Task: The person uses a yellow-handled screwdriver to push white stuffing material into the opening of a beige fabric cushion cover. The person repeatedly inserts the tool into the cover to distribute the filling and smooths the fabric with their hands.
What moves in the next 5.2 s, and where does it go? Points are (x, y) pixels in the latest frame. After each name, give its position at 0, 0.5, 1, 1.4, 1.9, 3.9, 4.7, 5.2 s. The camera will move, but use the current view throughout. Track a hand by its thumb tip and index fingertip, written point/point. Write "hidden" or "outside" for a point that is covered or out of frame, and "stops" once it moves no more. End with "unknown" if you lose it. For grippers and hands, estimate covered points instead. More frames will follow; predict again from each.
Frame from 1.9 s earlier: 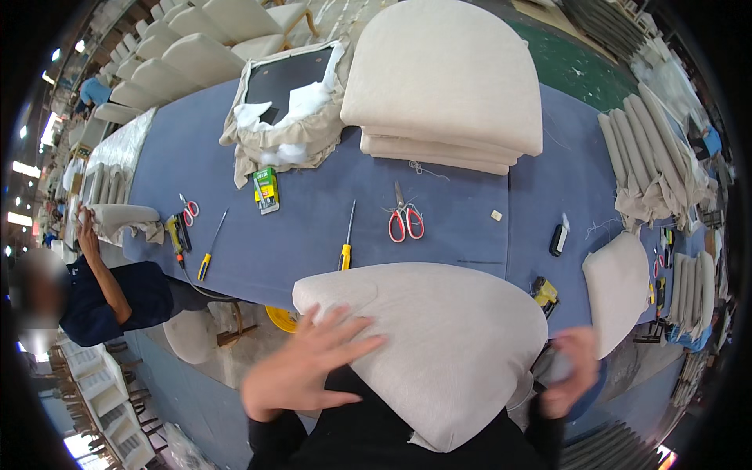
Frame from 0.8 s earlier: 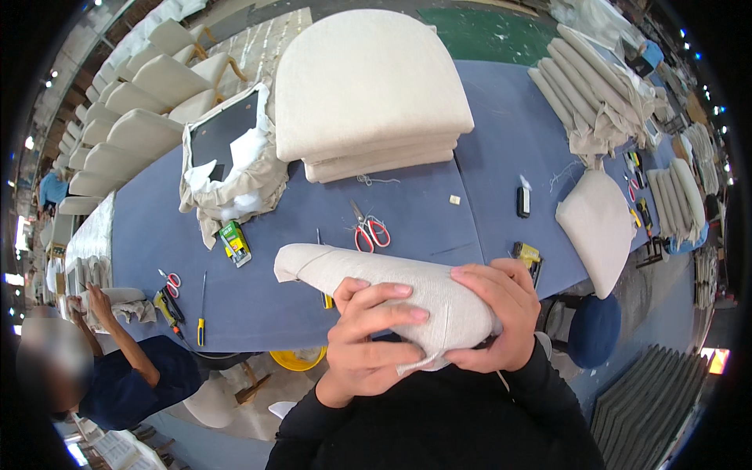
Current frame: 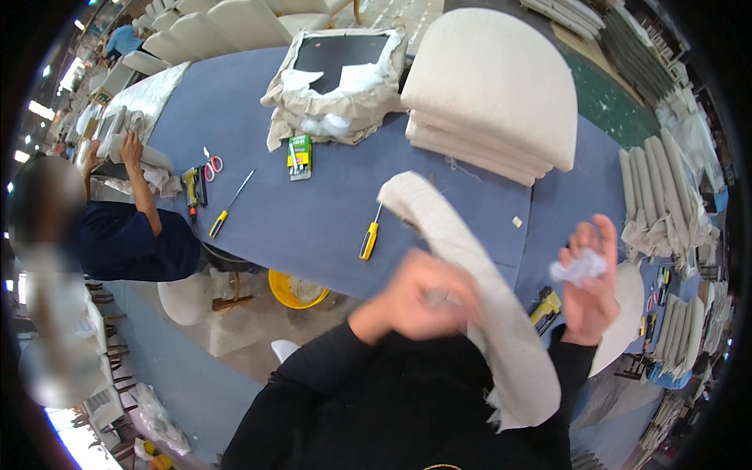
beige fabric-covered seat cushion: (484, 300) (467, 312) (467, 312) (467, 312) (467, 312) (513, 229) (531, 233) (528, 237)
yellow and blue handled screwdriver: (374, 227) (374, 227) (287, 199) (498, 217) (480, 209) (581, 217) (499, 288) (505, 278)
wad of white stuffing: (578, 267) (510, 239) (518, 234) (524, 238) (515, 232) (615, 241) hidden hidden
left hand: (469, 316)/(471, 314) (367, 250)/(364, 250) (311, 208)/(309, 226) (516, 239)/(508, 219) (504, 236)/(490, 229) (591, 255)/(577, 235) (505, 298)/(506, 279) (511, 284)/(511, 269)
right hand: (608, 273)/(595, 232) (528, 218)/(509, 223) (520, 235)/(513, 224) (519, 236)/(512, 223) (515, 230)/(506, 217) (603, 232)/(607, 226) (606, 253)/(609, 246) (599, 278)/(601, 269)

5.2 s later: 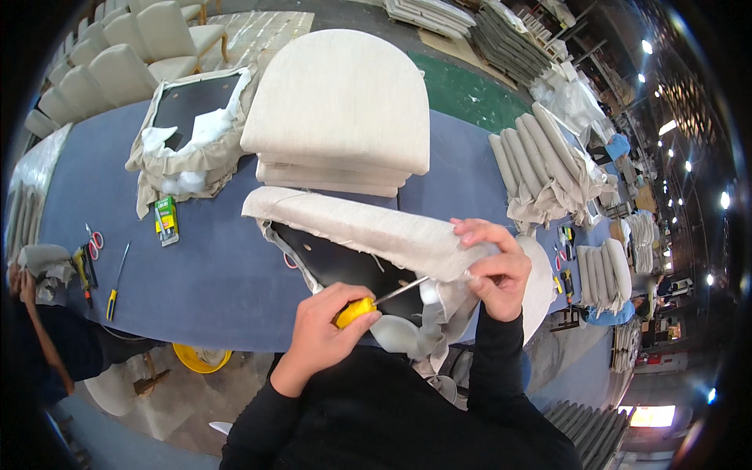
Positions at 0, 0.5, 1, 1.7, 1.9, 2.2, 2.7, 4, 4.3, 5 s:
beige fabric-covered seat cushion: (378, 261) (386, 257) (386, 260) (370, 301) (370, 311) (363, 320) (351, 322) (348, 319) (343, 316) (324, 300)
yellow and blue handled screwdriver: (376, 302) (382, 313) (377, 314) (325, 388) (320, 402) (322, 417) (299, 418) (286, 419) (176, 425) (300, 332)
wad of white stuffing: hidden hidden hidden (434, 292) (434, 307) (429, 322) (420, 330) (444, 352) (430, 349) (391, 319)
left hand: (374, 312)/(371, 297) (379, 322)/(379, 307) (374, 324)/(372, 308) (330, 396)/(314, 373) (325, 410)/(303, 387) (331, 426)/(298, 401) (308, 429)/(286, 404) (292, 434)/(276, 405) (177, 444)/(191, 414) (318, 356)/(272, 297)
right hand: (466, 283)/(467, 272) (487, 245)/(483, 242) (479, 260)/(479, 256) (426, 370)/(424, 306) (424, 381)/(423, 320) (422, 392)/(418, 334) (419, 398)/(406, 344) (421, 377)/(430, 371) (408, 380)/(414, 369) (379, 379)/(376, 307)

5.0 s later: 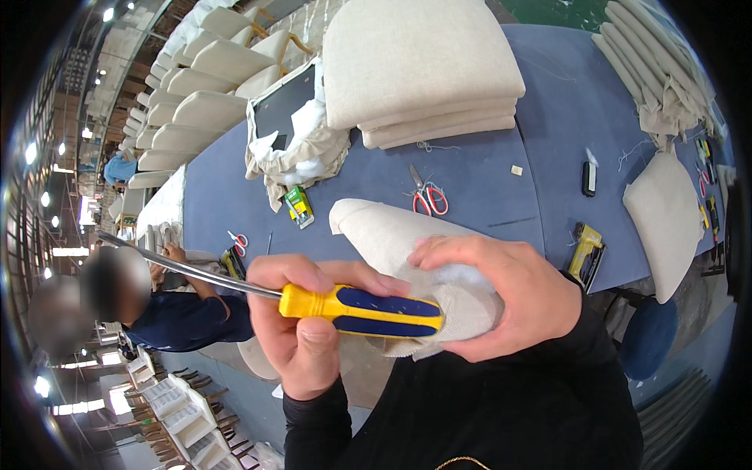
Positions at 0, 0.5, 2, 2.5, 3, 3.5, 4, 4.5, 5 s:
beige fabric-covered seat cushion: (405, 258) (456, 296) (454, 274) (437, 305) (440, 285) (435, 282) (455, 293) stops
yellow and blue handled screwdriver: (286, 300) (343, 229) (520, 176) (486, 228) (443, 157) (434, 160) (422, 217) (444, 178) (407, 182)
wad of white stuffing: (461, 277) (504, 294) (533, 214) (520, 286) (517, 292) (508, 286) (523, 218) (487, 204) (500, 186)
left hand: (266, 320)/(284, 271) (372, 221)/(361, 205) (483, 336)/(479, 251) (465, 258)/(470, 202) (431, 186)/(421, 156) (423, 184)/(415, 157) (440, 241)/(429, 218) (474, 196)/(466, 202) (442, 194)/(443, 191)
right hand: (452, 343)/(431, 265) (512, 352)/(462, 291) (555, 179)/(518, 197) (560, 221)/(503, 239) (487, 378)/(483, 324) (474, 366)/(480, 309) (527, 247)/(511, 180) (484, 184)/(486, 192) (504, 186)/(488, 161)

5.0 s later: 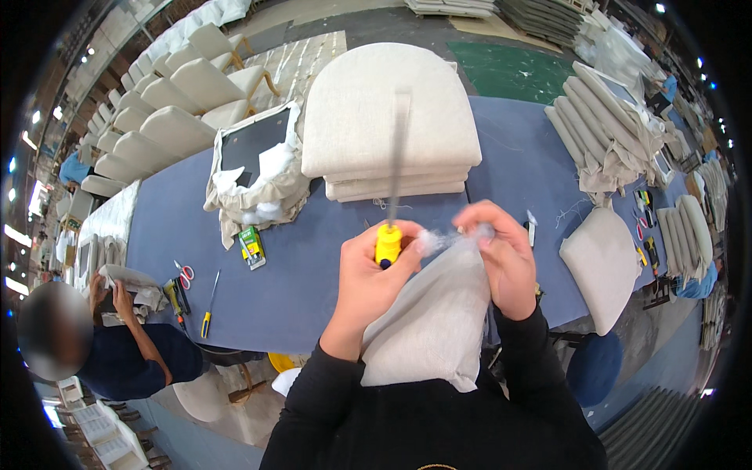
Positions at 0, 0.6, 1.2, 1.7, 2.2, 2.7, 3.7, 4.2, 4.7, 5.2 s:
beige fabric-covered seat cushion: (431, 317) (431, 317) (398, 269) (401, 263) (388, 266) (372, 264) (353, 268) (361, 261) (370, 264) (377, 272)
yellow and blue handled screwdriver: (390, 229) (473, 200) (407, 138) (467, 254) (397, 279) (398, 293) (443, 313) (417, 309) (423, 316) (423, 324)
wad of white stuffing: (468, 235) (453, 202) (370, 145) (411, 266) (395, 309) (390, 326) hidden hidden hidden (460, 333)
left hand: (420, 240)/(419, 238) (383, 230)/(382, 219) (369, 290)/(366, 258) (333, 225)/(331, 239) (313, 239)/(313, 262) (309, 241)/(313, 248) (315, 264)/(310, 258) (310, 267)/(313, 262) (332, 304)/(333, 287) (327, 283)/(326, 274)
right hand: (472, 234)/(461, 215) (470, 190)/(447, 190) (367, 140)/(368, 146) (429, 261)/(427, 268) (380, 269)/(372, 282) (395, 301)/(387, 297) (448, 324)/(439, 305) (426, 321)/(414, 299) (429, 323)/(418, 307) (430, 337)/(422, 315)

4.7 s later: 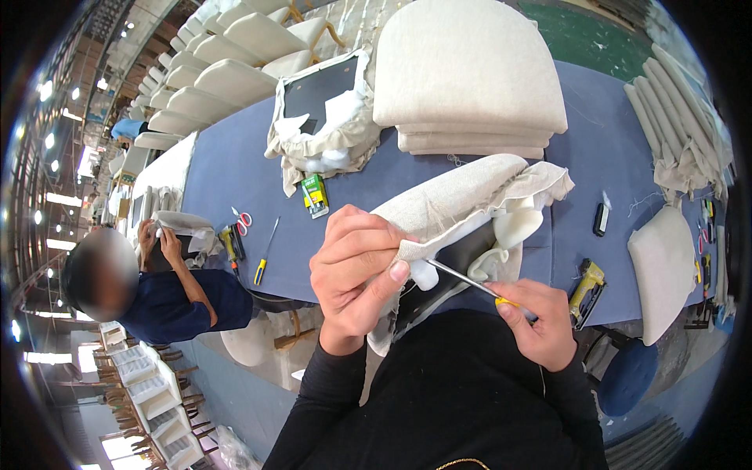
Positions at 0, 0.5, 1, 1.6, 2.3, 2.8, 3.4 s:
beige fabric-covered seat cushion: (452, 233) (459, 240) (447, 238) (455, 235) (448, 287) (447, 289) (466, 290)
yellow and blue handled screwdriver: (496, 295) (494, 304) (500, 307) (500, 298) (563, 344) (573, 356) (594, 369)
wad of white stuffing: hidden (530, 321) (532, 334) (536, 321) (591, 358) (606, 366) (622, 376)
left hand: (403, 274)/(406, 254) (400, 248)/(399, 237) (372, 230)/(372, 228) (420, 290)/(413, 260) (462, 363)/(471, 264) (467, 371)/(479, 273) (489, 382)/(468, 337)
right hand: (501, 304)/(492, 285) (498, 320)/(495, 294) (506, 321)/(504, 299) (505, 311)/(500, 286) (555, 356)/(559, 327) (566, 371)/(569, 337) (587, 381)/(592, 354)

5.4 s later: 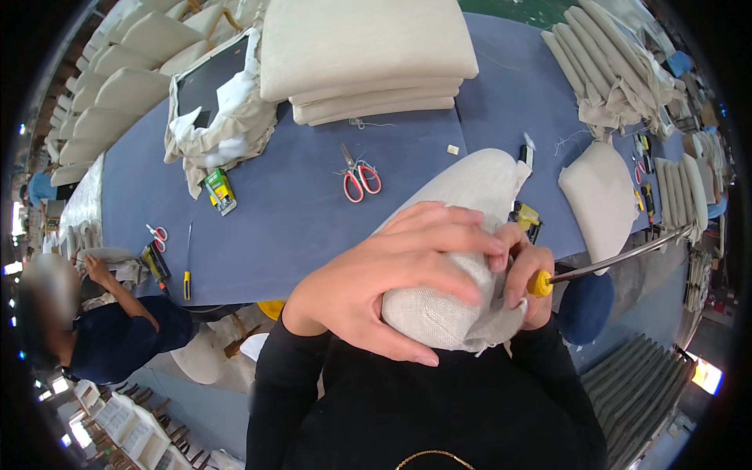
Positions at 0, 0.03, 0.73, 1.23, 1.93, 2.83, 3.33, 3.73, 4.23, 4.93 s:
beige fabric-covered seat cushion: (452, 247) (456, 247) (466, 248) (457, 253) (411, 286) (411, 286) (411, 286) (411, 286) (450, 250) (418, 195)
yellow and blue handled screwdriver: (552, 280) (555, 279) (567, 269) (583, 247) (382, 157) (315, 175) (388, 180) (357, 146) (286, 162) (413, 256)
wad of white stuffing: hidden hidden hidden hidden (414, 186) (491, 124) (455, 161) (407, 138) (375, 117) (470, 242)
left hand: (429, 362)/(474, 304) (434, 362)/(483, 297) (464, 354)/(526, 280) (462, 316)/(476, 249) (377, 152)/(390, 131) (354, 144)/(363, 157) (429, 183)/(424, 172) (402, 141)/(417, 131) (360, 130)/(350, 114) (455, 236)/(449, 223)
right hand: (532, 312)/(499, 288) (531, 316)/(502, 294) (535, 295)/(537, 282) (580, 259)/(556, 264) (419, 155)/(386, 150) (508, 114)/(483, 114) (469, 122)/(450, 149) (481, 324)/(464, 284) (479, 325)/(485, 292) (468, 215)/(479, 205)

